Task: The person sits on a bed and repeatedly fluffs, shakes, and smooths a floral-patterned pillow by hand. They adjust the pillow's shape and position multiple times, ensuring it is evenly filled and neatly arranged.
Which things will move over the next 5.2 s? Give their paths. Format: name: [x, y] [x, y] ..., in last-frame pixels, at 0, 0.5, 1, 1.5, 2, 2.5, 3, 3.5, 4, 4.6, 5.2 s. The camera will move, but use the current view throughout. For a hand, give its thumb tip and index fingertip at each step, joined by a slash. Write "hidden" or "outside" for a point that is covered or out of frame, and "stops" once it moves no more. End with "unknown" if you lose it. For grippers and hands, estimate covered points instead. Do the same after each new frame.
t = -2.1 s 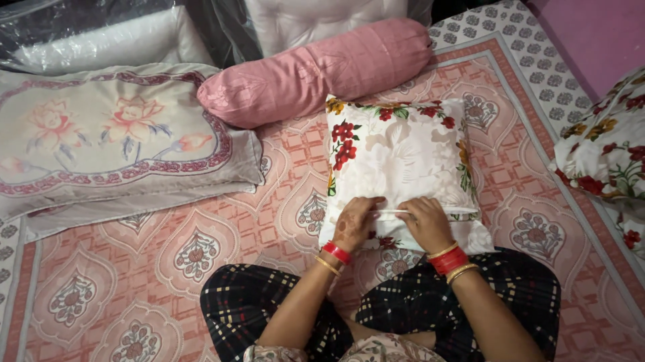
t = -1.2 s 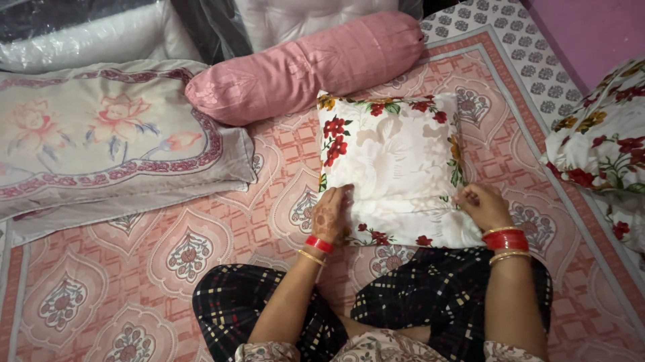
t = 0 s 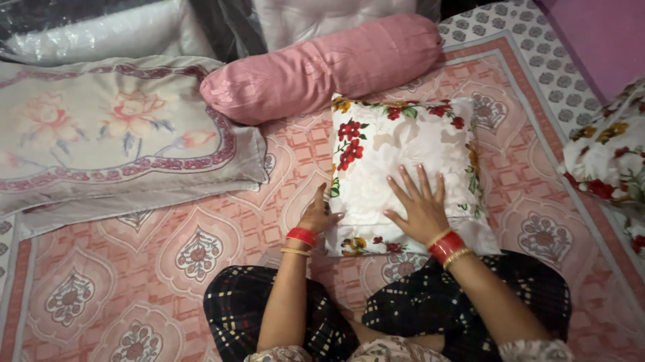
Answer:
square white floral pillow: [408, 174] [407, 169] [402, 169] [404, 180] [439, 144] [391, 169] [396, 166] stops
left hand: [342, 216]/[322, 182] [339, 216]/[327, 187] [350, 201]/[324, 177] [350, 203]/[329, 176] [323, 189]/[320, 180] [347, 201]/[328, 183] [350, 204]/[330, 183] [351, 205]/[332, 184] [352, 205]/[334, 185] [352, 205]/[334, 186] [339, 195]/[334, 183]
right hand: [385, 211]/[390, 176] [344, 145]/[352, 114] [348, 167]/[354, 135] [440, 162]/[462, 142] [443, 190]/[448, 185] [416, 195]/[422, 187] [384, 175]/[389, 150] [386, 176]/[391, 152] [385, 176]/[391, 152] [383, 177]/[391, 152] [366, 189]/[375, 173]

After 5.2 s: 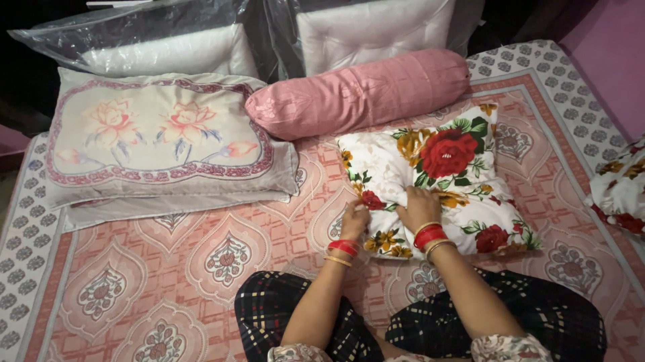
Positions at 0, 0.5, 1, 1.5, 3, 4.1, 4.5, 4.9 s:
square white floral pillow: [430, 189] [416, 180] [408, 206] [415, 238] [424, 236] [462, 257] [466, 244] [464, 252]
left hand: [370, 211]/[364, 200] [373, 214]/[374, 192] [370, 216]/[361, 205] [364, 222]/[367, 203] [373, 264]/[373, 205] [401, 265]/[403, 211] [430, 239]/[436, 200] [422, 240]/[430, 204]
right hand: [398, 207]/[408, 193] [420, 210]/[428, 185] [403, 252]/[410, 234] [409, 295]/[427, 267] [402, 277]/[436, 232] [468, 295]/[513, 252] [467, 265]/[473, 236] [498, 259]/[489, 250]

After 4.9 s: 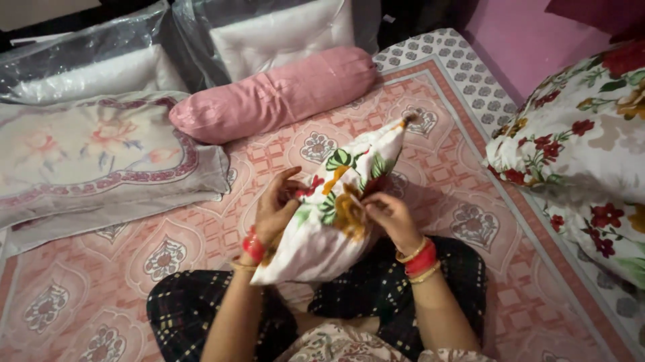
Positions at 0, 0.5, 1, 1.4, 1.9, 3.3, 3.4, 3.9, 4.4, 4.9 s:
square white floral pillow: [336, 206] [348, 221] [342, 222] [351, 228] [357, 241] [382, 175] [379, 176] [377, 179] [378, 189] [382, 195]
left hand: [296, 200]/[297, 167] [351, 186]/[352, 150] [325, 169]/[329, 140] [362, 160]/[366, 138] [369, 177]/[391, 144] [347, 211]/[327, 180] [354, 212]/[334, 172] [332, 199]/[313, 163] [356, 191]/[333, 157] [338, 186]/[325, 154]
right hand: [367, 209]/[362, 204] [379, 207]/[402, 179] [394, 196]/[402, 188] [399, 197]/[411, 177] [400, 192]/[416, 178] [385, 211]/[382, 192] [383, 211]/[379, 191] [393, 216]/[387, 203] [394, 208]/[409, 176] [403, 201]/[419, 174]

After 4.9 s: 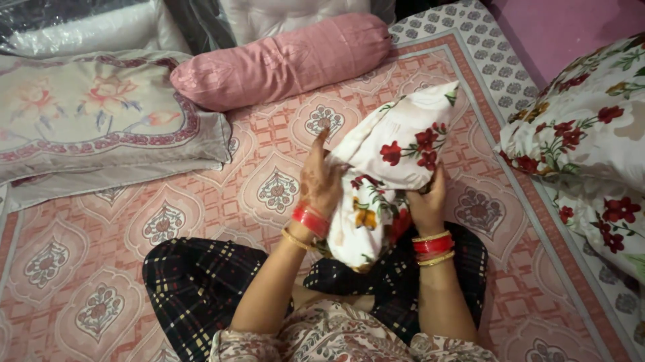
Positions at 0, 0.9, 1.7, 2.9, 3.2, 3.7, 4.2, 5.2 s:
square white floral pillow: [383, 176] [385, 185] [360, 190] [314, 145] [304, 155] [310, 151] [311, 163] [322, 184]
left hand: [337, 165]/[324, 131] [374, 149]/[342, 110] [327, 161]/[311, 130] [287, 177]/[267, 134] [259, 179]/[252, 144] [298, 178]/[271, 133] [268, 175]/[251, 139] [277, 172]/[265, 138]
right hand: [404, 183]/[423, 156] [412, 184]/[425, 148] [402, 168]/[396, 170] [333, 190]/[335, 164] [328, 207]/[328, 187] [333, 194]/[338, 158] [343, 197]/[344, 179] [357, 192]/[363, 177]

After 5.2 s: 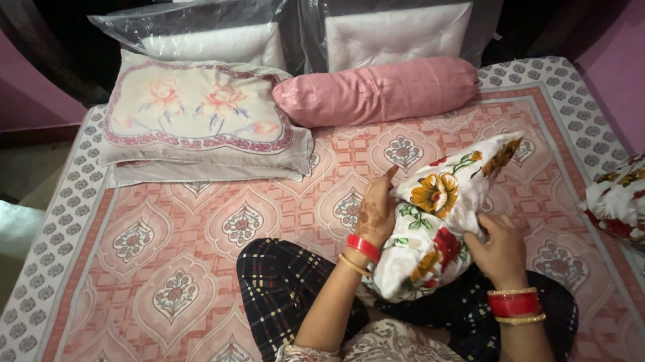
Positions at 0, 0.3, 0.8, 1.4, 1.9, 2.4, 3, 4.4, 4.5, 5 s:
square white floral pillow: [438, 219] [440, 224] [441, 232] [445, 217] [445, 220] [433, 236] [449, 182] [443, 216] [439, 221] [448, 194]
left hand: [395, 200]/[395, 167] [412, 195]/[403, 167] [427, 207]/[429, 175] [473, 169]/[473, 133] [438, 192]/[440, 183] [406, 245]/[370, 198] [462, 190]/[430, 111] [430, 236]/[421, 199] [434, 238]/[421, 195] [436, 211]/[423, 172]
right hand: [469, 233]/[477, 220] [502, 224]/[503, 213] [462, 232]/[468, 219] [465, 219]/[466, 212] [494, 200]/[485, 168] [465, 194]/[451, 188] [557, 207]/[542, 187] [459, 208]/[462, 191] [460, 212]/[461, 199] [534, 216]/[518, 208]

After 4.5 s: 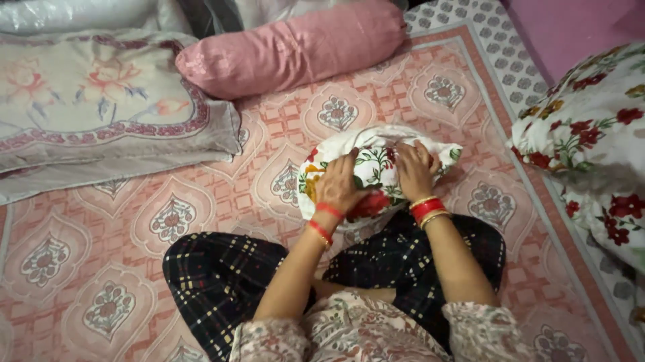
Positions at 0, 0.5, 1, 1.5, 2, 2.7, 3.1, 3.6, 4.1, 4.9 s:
square white floral pillow: [376, 173] [382, 144] [332, 161] [337, 176] [356, 176] [349, 187] [338, 141] [336, 159] stops
left hand: [371, 191]/[354, 149] [368, 164]/[350, 125] [349, 185]/[336, 133] [362, 183]/[355, 171] [295, 210]/[286, 173] [206, 159]/[230, 153] [260, 130]/[249, 114] [261, 151]/[259, 144] [272, 150]/[263, 145] [278, 149]/[275, 144]
right hand: [395, 160]/[395, 148] [462, 153]/[449, 148] [449, 150]/[422, 154] [355, 158]/[355, 152] [417, 149]/[431, 118] [485, 81]/[470, 90] [403, 68]/[414, 48] [323, 108]/[329, 82] [351, 77]/[353, 59] [397, 139]/[408, 133]

